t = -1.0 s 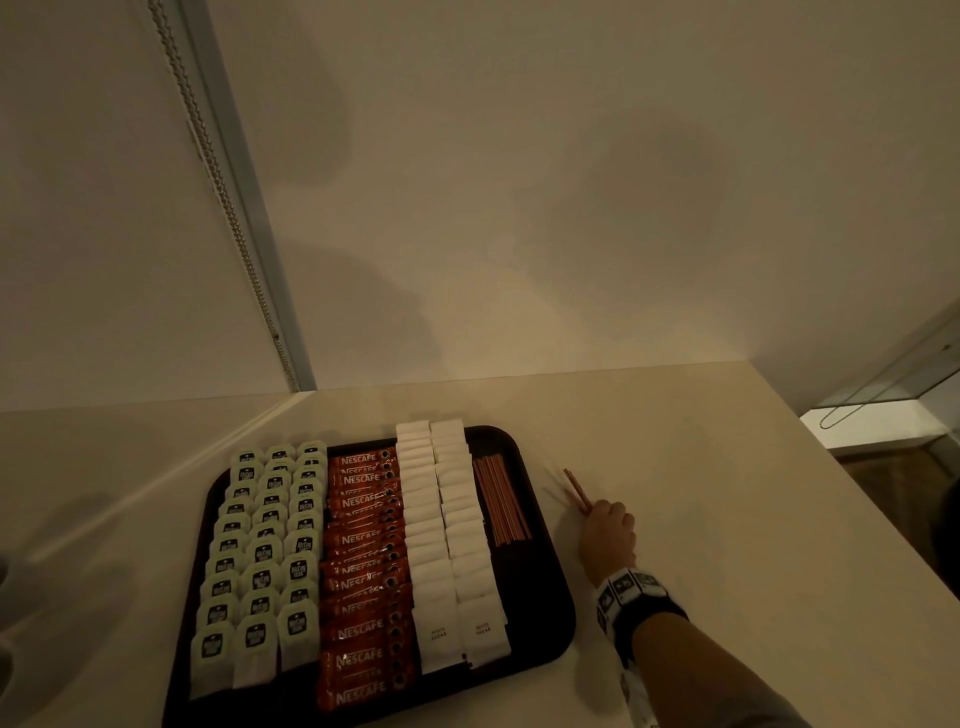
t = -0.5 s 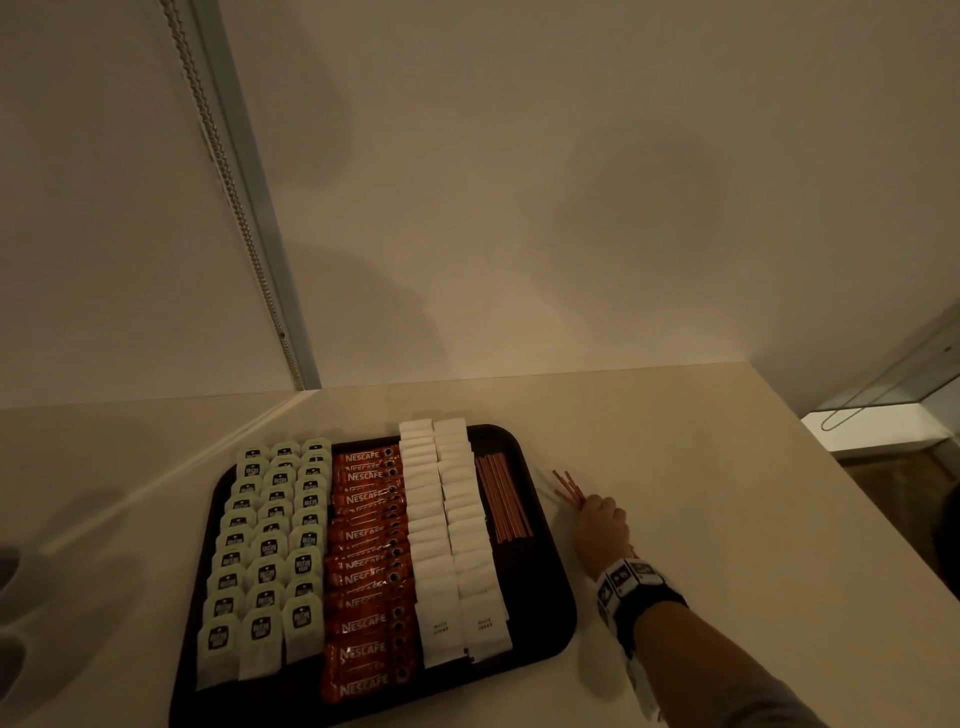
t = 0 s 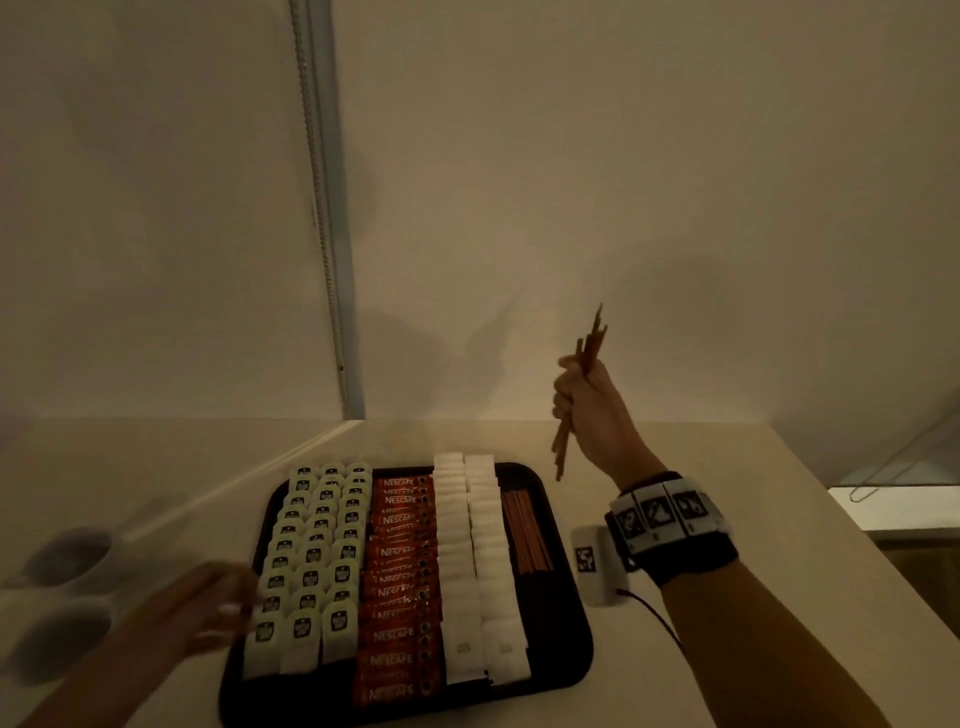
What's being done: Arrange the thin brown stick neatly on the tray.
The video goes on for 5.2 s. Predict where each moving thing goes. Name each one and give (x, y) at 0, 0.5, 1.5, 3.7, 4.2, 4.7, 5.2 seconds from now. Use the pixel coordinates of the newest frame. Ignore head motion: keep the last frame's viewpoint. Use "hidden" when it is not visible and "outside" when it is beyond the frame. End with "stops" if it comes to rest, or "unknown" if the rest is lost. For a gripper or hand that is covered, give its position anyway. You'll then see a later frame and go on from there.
bunch of thin brown stir sticks: hidden (368, 370) (320, 433) hidden hidden hidden (534, 529)

